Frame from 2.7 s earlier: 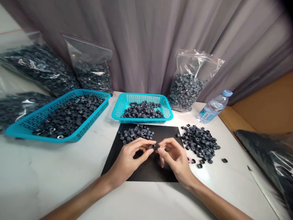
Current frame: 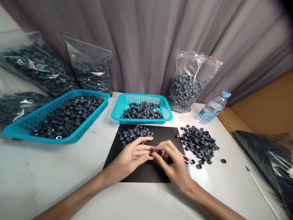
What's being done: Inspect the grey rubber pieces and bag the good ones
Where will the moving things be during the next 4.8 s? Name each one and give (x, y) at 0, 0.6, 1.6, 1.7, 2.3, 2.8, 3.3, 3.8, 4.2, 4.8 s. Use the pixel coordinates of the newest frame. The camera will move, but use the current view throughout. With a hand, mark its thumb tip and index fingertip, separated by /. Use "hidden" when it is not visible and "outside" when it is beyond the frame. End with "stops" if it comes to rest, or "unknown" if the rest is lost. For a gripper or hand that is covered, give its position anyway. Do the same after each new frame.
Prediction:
handful of grey rubber pieces: (153, 150) (140, 163) (144, 156) (144, 159) (148, 154) (145, 160) (146, 159) (145, 160) (146, 160) (148, 164)
left hand: (152, 154)/(154, 140) (145, 143)/(152, 148) (146, 147)/(152, 155) (147, 148)/(153, 156) (154, 154)/(160, 155) (152, 150)/(160, 156) (151, 151)/(162, 153) (152, 151)/(159, 153) (150, 148)/(158, 155) (154, 158)/(160, 161)
right hand: (155, 155)/(152, 150) (153, 154)/(149, 143) (152, 159)/(152, 158) (150, 163)/(151, 162) (156, 160)/(153, 158) (156, 158)/(151, 153) (164, 155)/(159, 148) (161, 162)/(157, 152) (164, 147)/(156, 143) (154, 149)/(154, 148)

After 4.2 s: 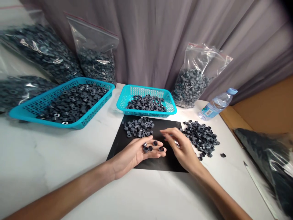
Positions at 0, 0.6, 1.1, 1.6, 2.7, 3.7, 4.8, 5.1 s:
handful of grey rubber pieces: (150, 147) (152, 152) (151, 148) (145, 143) (150, 148) (150, 153) (145, 154) (145, 150)
left hand: (154, 136)/(162, 144) (158, 145)/(163, 149) (157, 143)/(160, 147) (157, 142)/(159, 145) (156, 141)/(160, 146) (154, 143)/(158, 147) (156, 145)/(150, 156) (149, 138)/(151, 148)
right hand: (168, 137)/(160, 133) (157, 139)/(156, 138) (158, 139)/(155, 137) (158, 146)/(156, 143) (165, 137)/(162, 137) (160, 148)/(155, 141) (147, 135)/(146, 138) (154, 133)/(154, 135)

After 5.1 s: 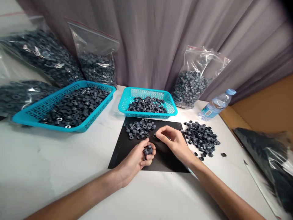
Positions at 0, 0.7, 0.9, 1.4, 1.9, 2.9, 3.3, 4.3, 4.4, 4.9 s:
handful of grey rubber pieces: (148, 151) (147, 147) (147, 148) (144, 147) (131, 138) (145, 142) (148, 142) (149, 144) stops
left hand: (151, 140)/(154, 149) (150, 138)/(152, 144) (150, 138)/(152, 144) (146, 136)/(149, 142) (131, 131)/(133, 134) (146, 134)/(151, 136) (148, 134)/(154, 136) (152, 133)/(157, 139) (152, 133)/(157, 140) (151, 136)/(154, 143)
right hand: (157, 134)/(156, 136) (149, 137)/(145, 135) (152, 134)/(149, 134) (153, 135)/(149, 136) (142, 139)/(140, 140) (154, 140)/(152, 141) (160, 143)/(158, 144) (158, 144)/(157, 144) (155, 146)/(154, 144) (158, 141)/(156, 144)

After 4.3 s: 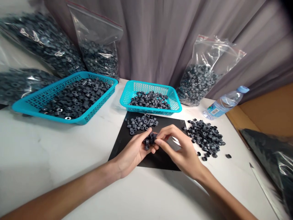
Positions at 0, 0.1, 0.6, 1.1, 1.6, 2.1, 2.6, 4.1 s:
handful of grey rubber pieces: (150, 140) (149, 141) (150, 142) (150, 144) (145, 144) (146, 143) (152, 143) (148, 148)
left hand: (153, 129)/(158, 136) (154, 129)/(159, 136) (153, 132)/(155, 140) (153, 133)/(156, 140) (153, 133)/(148, 144) (152, 131)/(153, 137) (159, 133)/(159, 137) (157, 137)/(152, 150)
right hand: (159, 141)/(158, 141) (156, 143)/(155, 140) (160, 138)/(158, 141) (162, 132)/(157, 132) (152, 125)/(150, 125) (155, 144)/(151, 140) (162, 139)/(159, 141) (155, 130)/(152, 125)

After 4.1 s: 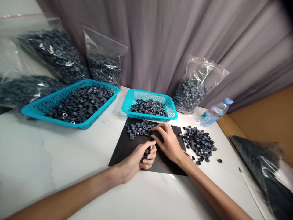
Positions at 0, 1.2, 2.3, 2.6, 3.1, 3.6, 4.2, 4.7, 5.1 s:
left hand: (156, 142)/(152, 153) (153, 138)/(152, 145) (149, 137)/(151, 147) (149, 137)/(152, 144) (151, 138)/(155, 145) (154, 141)/(156, 148) (153, 141)/(157, 146) (158, 143)/(161, 153) (156, 143)/(160, 150)
right hand: (154, 136)/(152, 131) (152, 151)/(153, 151) (159, 135)/(158, 135) (152, 145)/(150, 146) (156, 139)/(152, 142) (159, 144)/(158, 144) (157, 149)/(153, 139) (149, 135)/(149, 133) (161, 134)/(159, 135)

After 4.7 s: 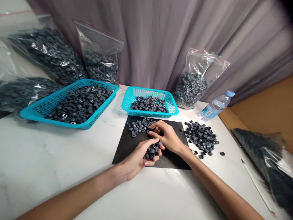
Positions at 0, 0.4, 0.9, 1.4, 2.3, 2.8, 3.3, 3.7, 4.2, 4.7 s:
handful of grey rubber pieces: (152, 151) (152, 149) (151, 148) (151, 148) (150, 147) (149, 144) (148, 147) (147, 147) (146, 147) (148, 145)
left hand: (160, 139)/(163, 148) (158, 139)/(162, 146) (155, 138)/(159, 143) (157, 136)/(160, 144) (157, 137)/(158, 143) (156, 136)/(154, 144) (153, 136)/(154, 141) (152, 136)/(153, 141) (152, 136)/(153, 140) (156, 134)/(157, 139)
right hand: (151, 132)/(150, 130) (163, 130)/(161, 131) (164, 144)/(161, 145) (166, 128)/(164, 122) (161, 126)/(158, 122) (161, 127)/(161, 128) (154, 144)/(152, 145) (152, 143)/(150, 142) (153, 140)/(147, 143) (155, 141)/(151, 140)

